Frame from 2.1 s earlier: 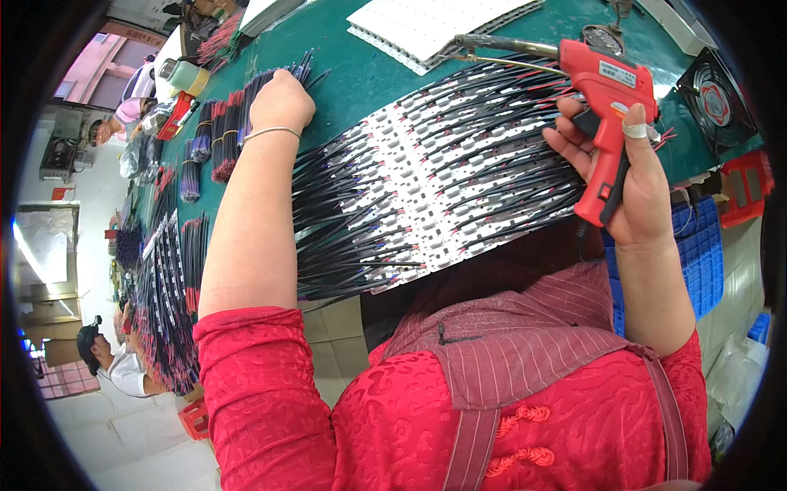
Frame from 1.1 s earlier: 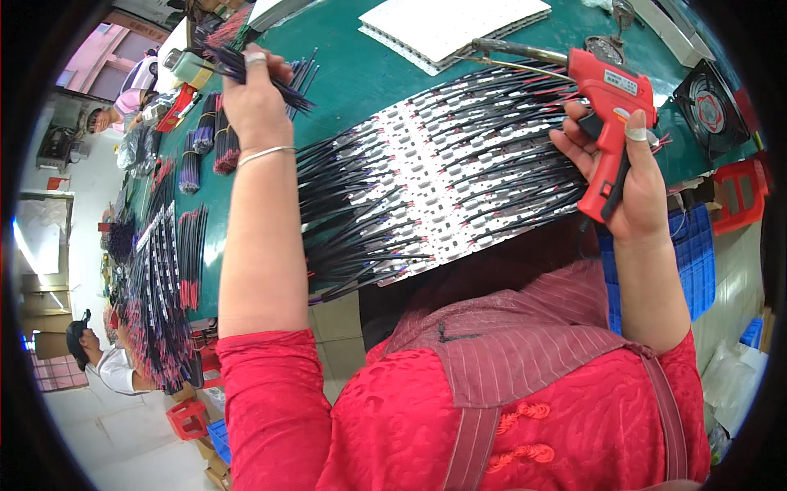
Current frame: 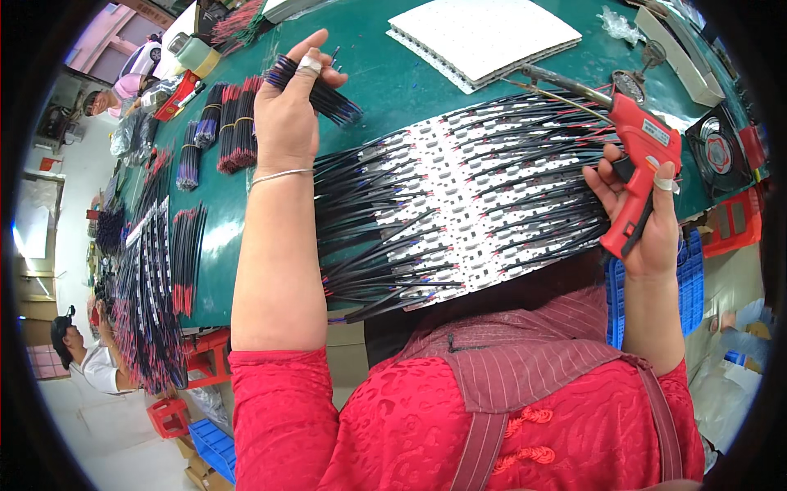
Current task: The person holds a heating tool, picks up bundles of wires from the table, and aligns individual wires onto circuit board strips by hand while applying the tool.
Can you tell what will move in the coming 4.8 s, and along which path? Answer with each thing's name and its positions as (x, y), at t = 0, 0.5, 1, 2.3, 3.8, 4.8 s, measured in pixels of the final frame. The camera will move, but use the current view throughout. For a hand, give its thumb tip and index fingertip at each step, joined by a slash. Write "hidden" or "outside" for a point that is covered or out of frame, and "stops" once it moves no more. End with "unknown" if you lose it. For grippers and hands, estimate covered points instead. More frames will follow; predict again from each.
red soldering gun: (644, 146) (645, 146) (643, 144) (574, 155) (530, 159) (559, 155)
bunch of black wires with purple tips: (314, 91) (322, 93) (343, 64) (350, 142) stops
left hand: (314, 58)/(319, 41) (341, 67)/(343, 41) (367, 58)/(382, 37) (375, 139)/(406, 130) (384, 141)/(397, 135) (371, 137)/(401, 130)
right hand: (675, 167)/(623, 137) (676, 169)/(623, 137) (675, 165)/(623, 133) (554, 208)/(546, 171) (514, 206)/(516, 179) (542, 204)/(533, 164)

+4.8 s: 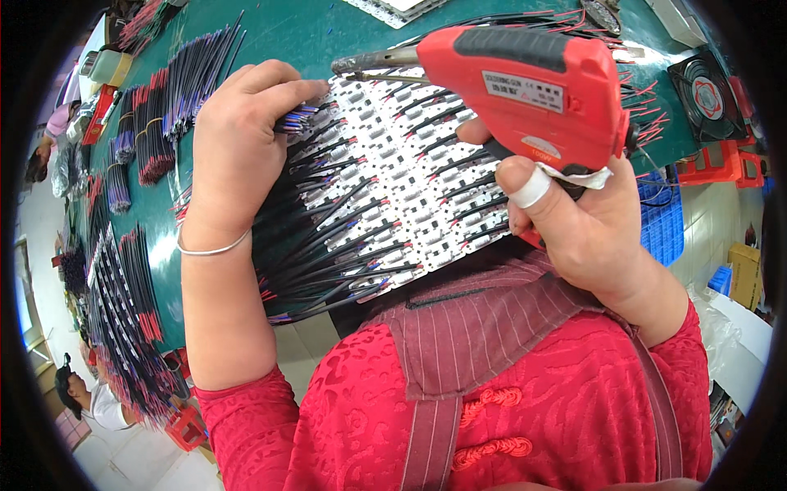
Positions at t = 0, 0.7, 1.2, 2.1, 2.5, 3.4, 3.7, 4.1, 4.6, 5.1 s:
red soldering gun: (526, 101) (504, 101) (493, 106) (498, 87) (484, 85) (532, 89) (562, 117) (558, 127) (503, 93) (477, 87)
bunch of black wires with purple tips: (261, 118) (257, 114) (258, 115) (260, 122) (259, 119) (264, 120) (241, 123) (258, 127) (260, 120) (258, 118)
left hand: (281, 108)/(315, 91) (281, 106)/(316, 91) (285, 102)/(317, 90) (273, 113)/(315, 85) (272, 114)/(317, 84) (293, 116)/(320, 91) (256, 112)/(293, 68) (265, 126)/(314, 88) (284, 113)/(317, 91) (289, 116)/(316, 90)
right hand: (506, 170)/(489, 113) (486, 171)/(476, 123) (479, 174)/(473, 133) (485, 152)/(471, 110) (472, 151)/(465, 115) (510, 155)/(493, 112) (536, 183)/(514, 136) (532, 197)/(509, 145) (490, 161)/(477, 118) (466, 153)/(459, 117)

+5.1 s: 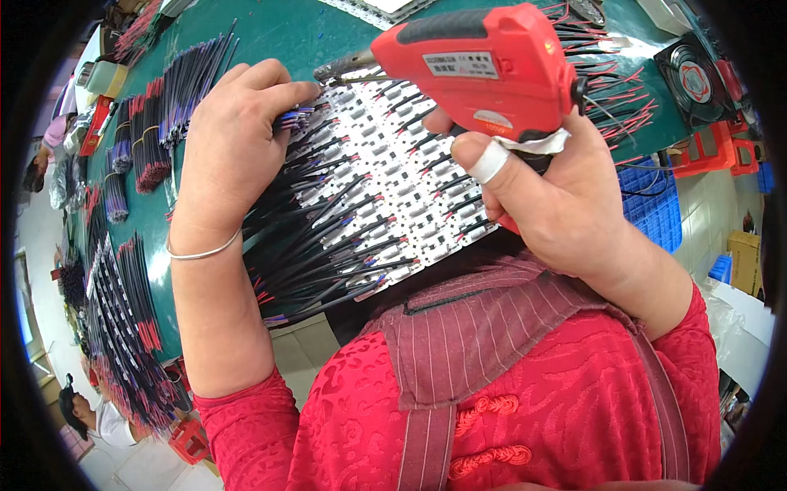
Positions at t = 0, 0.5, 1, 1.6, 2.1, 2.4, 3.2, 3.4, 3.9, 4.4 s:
red soldering gun: (469, 76) (505, 59) (568, 88) (607, 111) (602, 120) (601, 122) (595, 125) (596, 128) (600, 139) (602, 145)
bunch of black wires with purple tips: (253, 119) (255, 119) (257, 118) (240, 119) (252, 128) (256, 127) (246, 131) (238, 135) (209, 161) (192, 155)
left hand: (284, 117)/(310, 91) (287, 117)/(313, 91) (270, 125)/(310, 86) (245, 116)/(276, 80) (275, 128)/(264, 118) (267, 126)/(265, 108) (273, 140)/(275, 130) (281, 148)/(286, 137) (253, 143)/(267, 133) (249, 143)/(236, 149)
right hand: (462, 140)/(453, 107) (484, 126)/(472, 86) (542, 150)/(520, 102) (589, 167)/(563, 122) (579, 179)/(558, 142) (578, 177)/(558, 141) (573, 178)/(551, 126) (570, 184)/(549, 135) (579, 191)/(556, 140) (580, 200)/(558, 152)

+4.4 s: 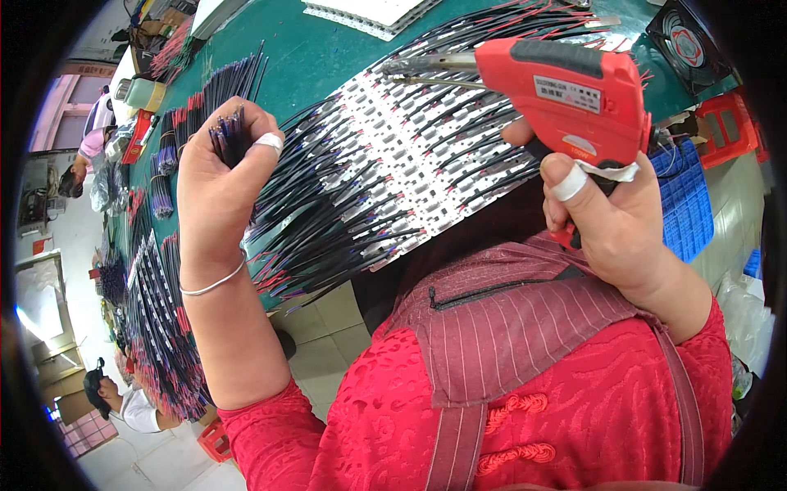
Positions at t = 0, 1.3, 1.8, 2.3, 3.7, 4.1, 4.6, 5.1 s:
red soldering gun: (566, 104) (574, 117) (573, 115) (569, 112) (481, 107) (474, 109) (465, 111) (491, 97)
bunch of black wires with purple tips: (231, 147) (237, 150) (274, 139) (269, 136) (283, 158) stops
left hand: (276, 138)/(265, 143) (272, 144)/(271, 144) (288, 140)/(295, 121) (287, 133)/(296, 115) (309, 146)/(331, 115) (307, 145)/(331, 115) (324, 131)/(322, 129) (312, 140)/(333, 115)
right hand: (552, 157)/(529, 119) (557, 177)/(536, 143) (558, 172)/(537, 136) (553, 161)/(534, 140) (474, 175)/(456, 120) (470, 174)/(459, 117) (460, 176)/(450, 130) (474, 166)/(461, 115)

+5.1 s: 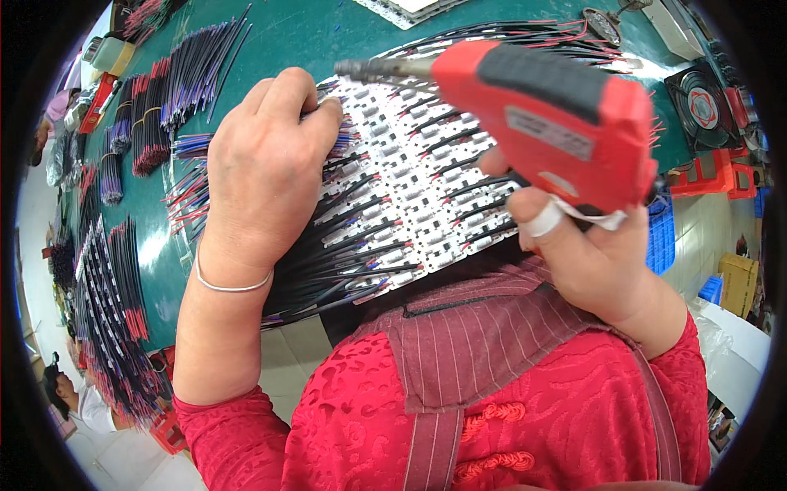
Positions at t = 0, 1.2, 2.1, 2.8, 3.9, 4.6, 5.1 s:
red soldering gun: (547, 131) (522, 138) (558, 134) (596, 161) (564, 165) (523, 161) (519, 163)
bunch of black wires with purple tips: (262, 144) (255, 129) (258, 130) (246, 152) (268, 157) stops
left hand: (303, 129)/(334, 102) (297, 123)/(327, 102) (307, 124)/(333, 105) (291, 127)/(327, 72) (298, 155)/(335, 118) (322, 142)/(330, 128) (315, 143)/(332, 126)
right hand: (513, 202)/(507, 140) (502, 208)/(494, 162) (519, 209)/(518, 150) (567, 217)/(558, 175) (531, 229)/(528, 171) (504, 231)/(500, 177) (499, 228)/(499, 175)

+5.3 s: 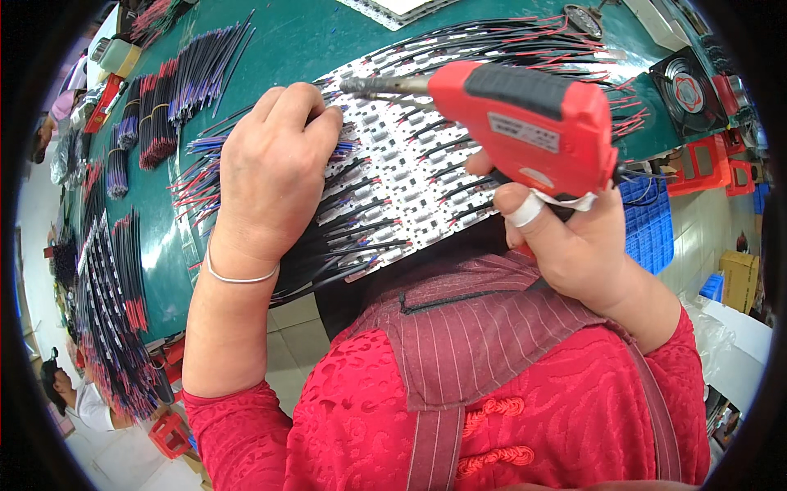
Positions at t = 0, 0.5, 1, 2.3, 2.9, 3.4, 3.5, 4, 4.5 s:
red soldering gun: (525, 133) (549, 137) (531, 143) (515, 145) (514, 143) (541, 138) (540, 138) (529, 135) (521, 133)
bunch of black wires with purple tips: (271, 146) (270, 144) (264, 136) (269, 132) (270, 132) (275, 132) (275, 133) (279, 130) (289, 134)
left hand: (323, 132)/(328, 120) (304, 139)/(334, 114) (302, 128)/(330, 112) (320, 130)/(336, 116) (320, 130)/(336, 116) (319, 131)/(346, 111) (317, 131)/(345, 111) (313, 133)/(349, 106) (329, 130)/(353, 107)
right hand: (492, 206)/(488, 160) (530, 188)/(515, 137) (511, 207)/(499, 170) (497, 202)/(488, 166) (501, 198)/(490, 167) (518, 195)/(508, 137) (514, 201)/(510, 151) (506, 199)/(502, 160) (508, 196)/(505, 161)

